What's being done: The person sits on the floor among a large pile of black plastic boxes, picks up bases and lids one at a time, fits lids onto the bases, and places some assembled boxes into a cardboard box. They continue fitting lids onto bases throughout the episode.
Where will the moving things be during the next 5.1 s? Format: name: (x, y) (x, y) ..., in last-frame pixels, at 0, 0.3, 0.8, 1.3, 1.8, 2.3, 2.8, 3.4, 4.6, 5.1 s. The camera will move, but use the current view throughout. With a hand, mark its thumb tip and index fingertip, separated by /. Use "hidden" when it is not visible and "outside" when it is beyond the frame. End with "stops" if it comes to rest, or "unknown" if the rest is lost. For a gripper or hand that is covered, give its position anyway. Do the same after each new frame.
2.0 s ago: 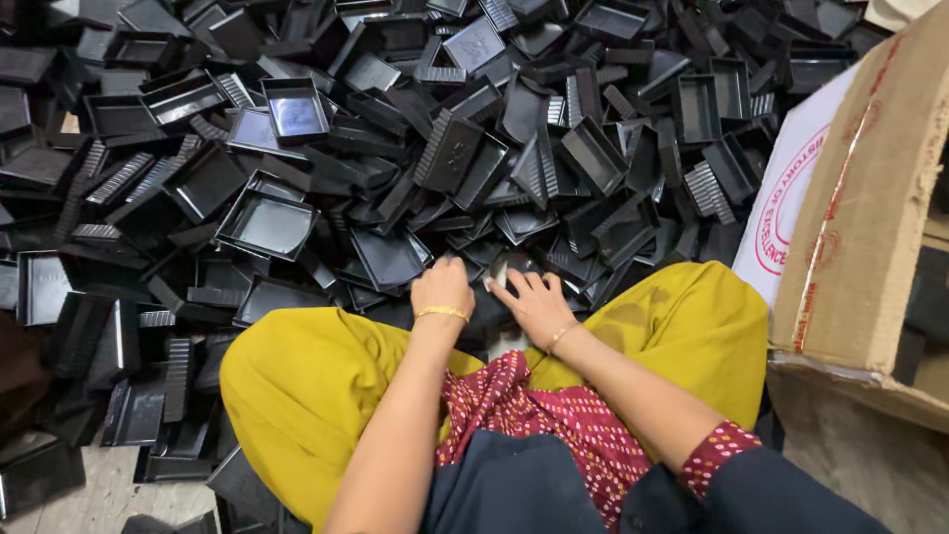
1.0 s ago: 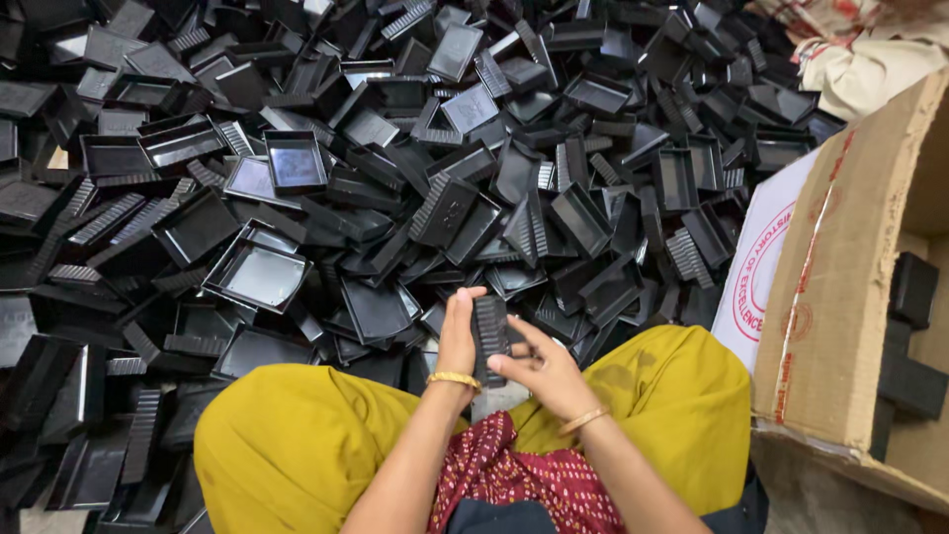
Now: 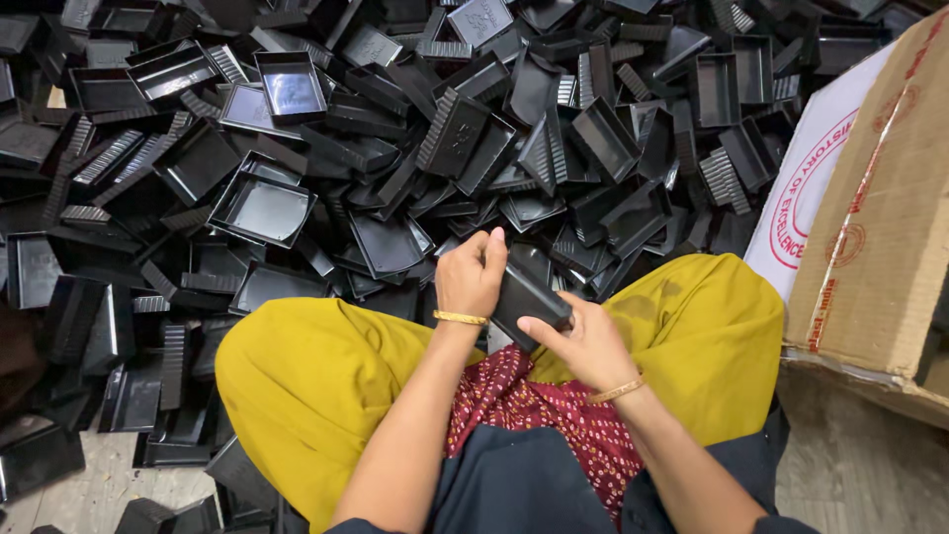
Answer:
black plastic box base: (516, 307) (870, 175) hidden hidden hidden hidden hidden hidden hidden hidden
black ribbed plastic lid: (531, 292) (861, 161) hidden hidden hidden hidden hidden hidden hidden hidden
black plastic box base: (389, 242) (386, 235) (390, 248) (498, 252) (518, 285) (502, 302) hidden hidden hidden hidden
black ribbed plastic lid: hidden hidden (613, 234) (694, 287) (532, 282) (514, 294) hidden hidden hidden hidden
black plastic box base: hidden hidden hidden hidden (460, 270) (463, 270) (465, 270) (479, 268) (531, 294) hidden
black ribbed plastic lid: hidden hidden hidden hidden hidden hidden hidden (653, 236) (542, 283) hidden
left hand: (504, 232)/(494, 258) (434, 211)/(419, 215) (445, 244)/(436, 248) (452, 224)/(485, 204) (498, 232)/(529, 226) (505, 237)/(474, 259) (499, 315)/(495, 305) (441, 225)/(482, 217) (527, 229)/(502, 250) (486, 306)/(488, 293)
right hand: (527, 328)/(536, 312) (852, 225)/(785, 193) (592, 235)/(615, 206) (669, 327)/(706, 285) (530, 324)/(548, 264) (519, 329)/(519, 308) (657, 238)/(665, 212) (656, 249)/(672, 223) (553, 315)/(552, 290) (590, 254)/(585, 242)

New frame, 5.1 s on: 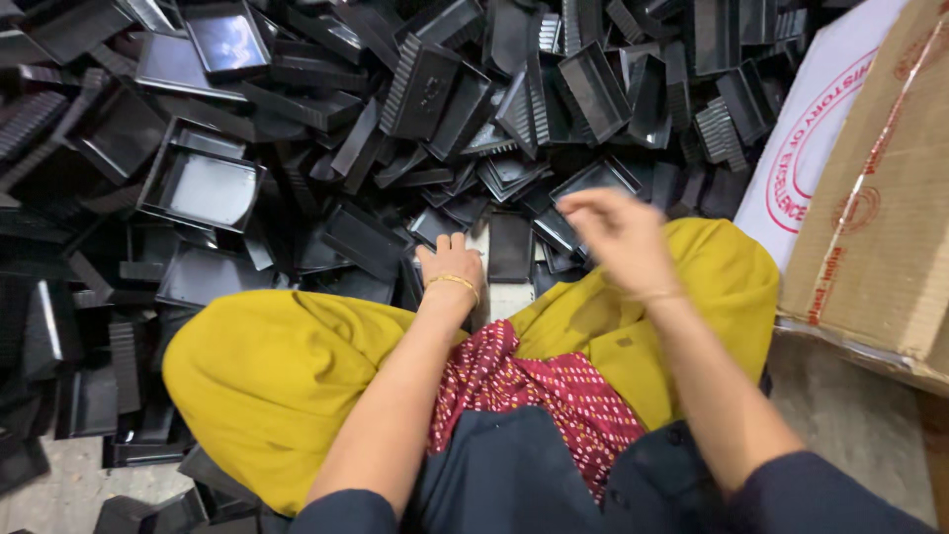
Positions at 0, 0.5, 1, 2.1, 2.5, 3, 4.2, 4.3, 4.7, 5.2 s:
black embossed plastic lid: (437, 233) (499, 237) hidden hidden hidden hidden hidden hidden hidden hidden
black plastic box: (596, 187) (581, 195) (941, 118) hidden hidden hidden hidden hidden hidden hidden
black plastic box base: (510, 246) (510, 245) (509, 244) (508, 259) (504, 232) (499, 244) (624, 182) (887, 145) hidden hidden
black ribbed plastic lid: hidden hidden hidden (529, 252) (513, 229) (529, 228) (629, 167) (894, 134) hidden hidden
left hand: (470, 274)/(471, 260) (480, 220)/(472, 189) (500, 243)/(480, 230) (490, 205)/(507, 200) (488, 207)/(502, 187) (475, 199)/(511, 186) (529, 156)/(498, 143) (500, 158)/(469, 112) (450, 179)/(457, 151) (456, 212)/(474, 199)
right hand: (578, 218)/(572, 205) (603, 227)/(626, 193) (919, 184)/(870, 153) (515, 288)/(536, 223) (508, 277)/(534, 205) (515, 271)/(552, 203) (649, 208)/(672, 208) (882, 200)/(823, 173) (520, 211)/(595, 133) (621, 187)/(635, 171)

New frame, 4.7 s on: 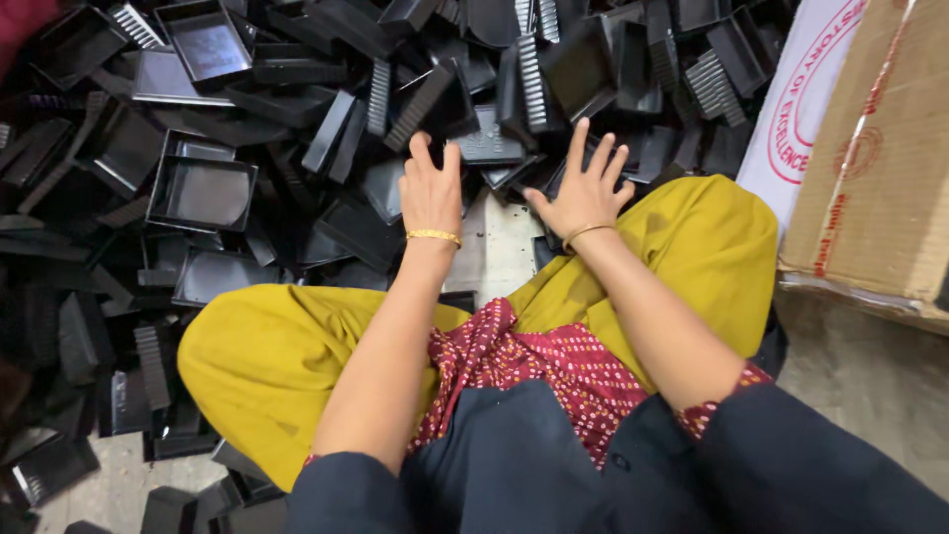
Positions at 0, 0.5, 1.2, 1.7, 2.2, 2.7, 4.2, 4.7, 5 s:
black ribbed plastic lid: hidden (594, 174) (521, 215) (500, 232) (502, 244) hidden hidden hidden hidden
black plastic box base: hidden hidden (463, 137) (463, 137) (463, 137) (499, 126) (505, 244) hidden hidden
black ribbed plastic lid: hidden hidden (612, 159) (612, 159) (612, 159) (612, 159) (509, 229) hidden hidden
black ribbed plastic lid: hidden hidden hidden hidden hidden hidden (604, 168) (598, 169) (558, 194)
left hand: (447, 163)/(450, 135) (454, 196)/(470, 182) (463, 177)/(468, 152) (461, 178)/(498, 169) (461, 166)/(462, 191) (480, 128)/(484, 64) (484, 175)/(464, 206) (472, 229)/(417, 185) (461, 215)/(398, 172)
right hand: (518, 189)/(588, 102) (618, 155)/(632, 138) (531, 205)/(526, 188) (503, 261)/(511, 211) (508, 275)/(512, 253) (587, 156)/(612, 101) (531, 247)/(543, 238) (594, 195)/(591, 151) (591, 186)/(604, 145)

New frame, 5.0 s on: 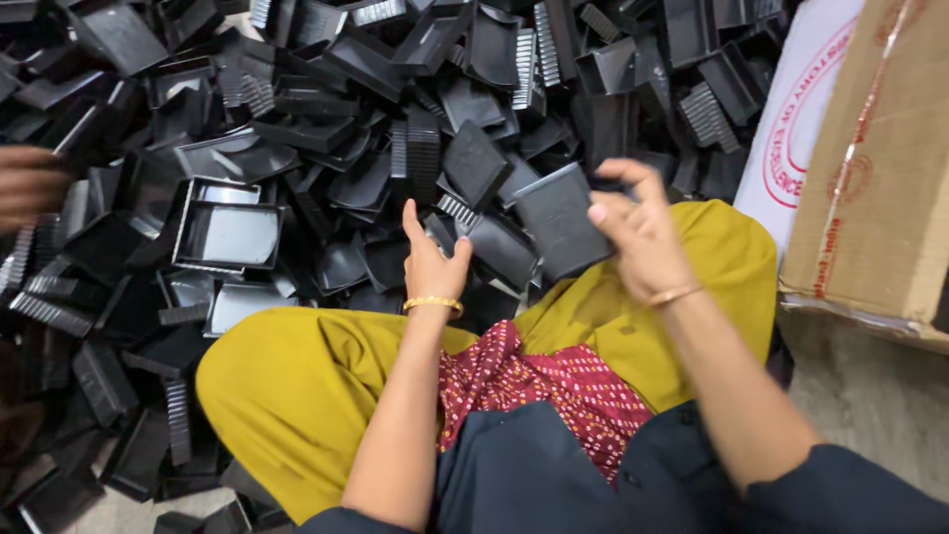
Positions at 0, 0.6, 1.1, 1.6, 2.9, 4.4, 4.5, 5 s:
black plastic box base: (442, 234) (481, 252) (491, 270) (616, 171) hidden hidden hidden hidden
black ribbed plastic lid: (564, 220) (520, 249) (500, 261) (619, 157) hidden hidden hidden hidden
black plastic box base: hidden hidden hidden hidden hidden (471, 254) (475, 251) (504, 250)
left hand: (468, 240)/(407, 199) (442, 213)/(472, 188) (468, 213)/(493, 211) (518, 169)/(508, 156) (449, 211)/(485, 197) (447, 249)/(413, 229) (482, 279)/(457, 236) (461, 195)/(511, 193)
right hand: (595, 211)/(606, 172) (513, 279)/(533, 222) (512, 281)/(508, 251) (653, 208)/(643, 212) (500, 285)/(519, 246) (526, 244)/(548, 190) (553, 233)/(584, 182) (538, 263)/(555, 214)

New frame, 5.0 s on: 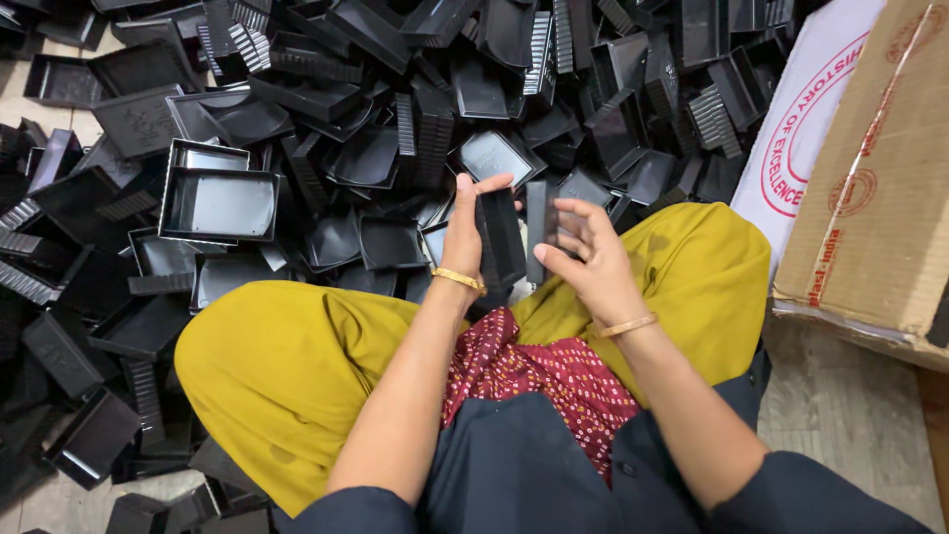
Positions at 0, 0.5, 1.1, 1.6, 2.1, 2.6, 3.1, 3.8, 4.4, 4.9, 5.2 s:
black plastic box base: (498, 237) (496, 267) hidden hidden hidden hidden hidden hidden hidden hidden hidden
black ribbed plastic lid: (538, 231) (506, 258) hidden hidden hidden hidden hidden hidden hidden hidden hidden
black ribbed plastic lid: hidden hidden (462, 241) (425, 182) (469, 229) (481, 242) (918, 133) hidden hidden hidden hidden
black plastic box base: hidden hidden hidden (474, 267) (492, 221) (479, 257) (918, 147) hidden hidden hidden hidden
black plastic box base: hidden hidden hidden hidden hidden hidden hidden (478, 266) (457, 225) (428, 211) (465, 230)
black ribbed plastic lid: hidden hidden hidden hidden hidden hidden hidden hidden hidden (472, 286) (520, 202)
left hand: (459, 178)/(509, 180) (464, 178)/(488, 212) (502, 259)/(498, 251) (383, 162)/(382, 128) (441, 177)/(480, 167) (423, 172)/(454, 209) (480, 285)/(479, 272) (481, 246)/(475, 223) (439, 175)/(440, 169) (371, 166)/(385, 130) (418, 178)/(416, 163)
right hand: (533, 253)/(553, 205) (526, 263)/(514, 246) (911, 143)/(856, 125) (460, 287)/(459, 219) (491, 269)/(511, 224) (495, 290)/(513, 254) (886, 160)/(840, 137) (586, 233)/(543, 189) (564, 257)/(542, 192) (486, 290)/(493, 264) (536, 219)/(547, 205)

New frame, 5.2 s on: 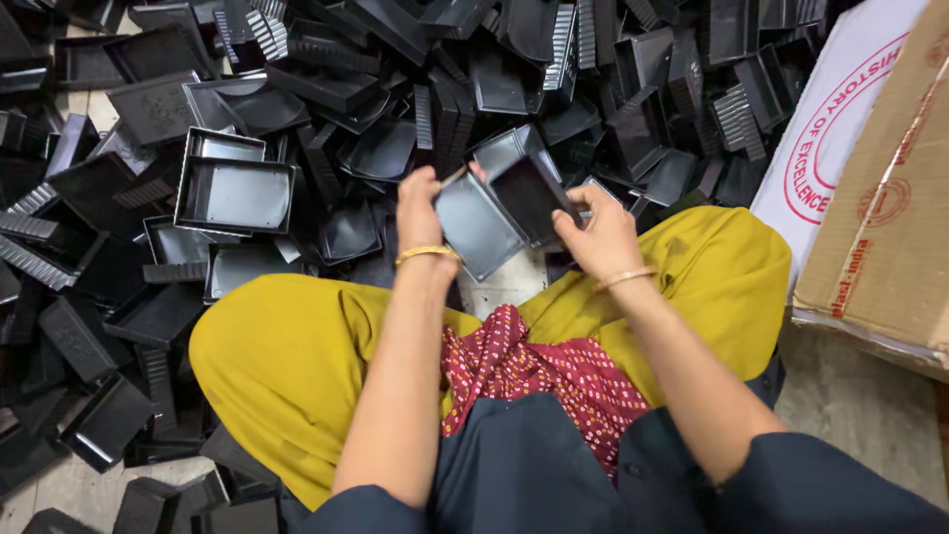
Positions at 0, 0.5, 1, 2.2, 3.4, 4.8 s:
black plastic box base: (477, 225) (474, 233) (498, 249) hidden hidden hidden
black ribbed plastic lid: (534, 199) (498, 236) (508, 239) hidden hidden hidden
black plastic box base: hidden hidden hidden (488, 184) (523, 255) hidden
black ribbed plastic lid: hidden (586, 212) (586, 212) (583, 201) (534, 251) hidden
black ribbed plastic lid: hidden hidden hidden hidden (590, 208) (549, 225)
left hand: (431, 171)/(430, 156) (418, 168)/(459, 165) (457, 166)/(483, 199) (443, 173)/(454, 145) (518, 200)/(541, 198) (445, 174)/(468, 174)
right hand: (549, 217)/(562, 203) (501, 283)/(515, 216) (525, 265)/(508, 244) (588, 230)/(583, 162) (543, 248)/(534, 230) (528, 243)/(560, 173)

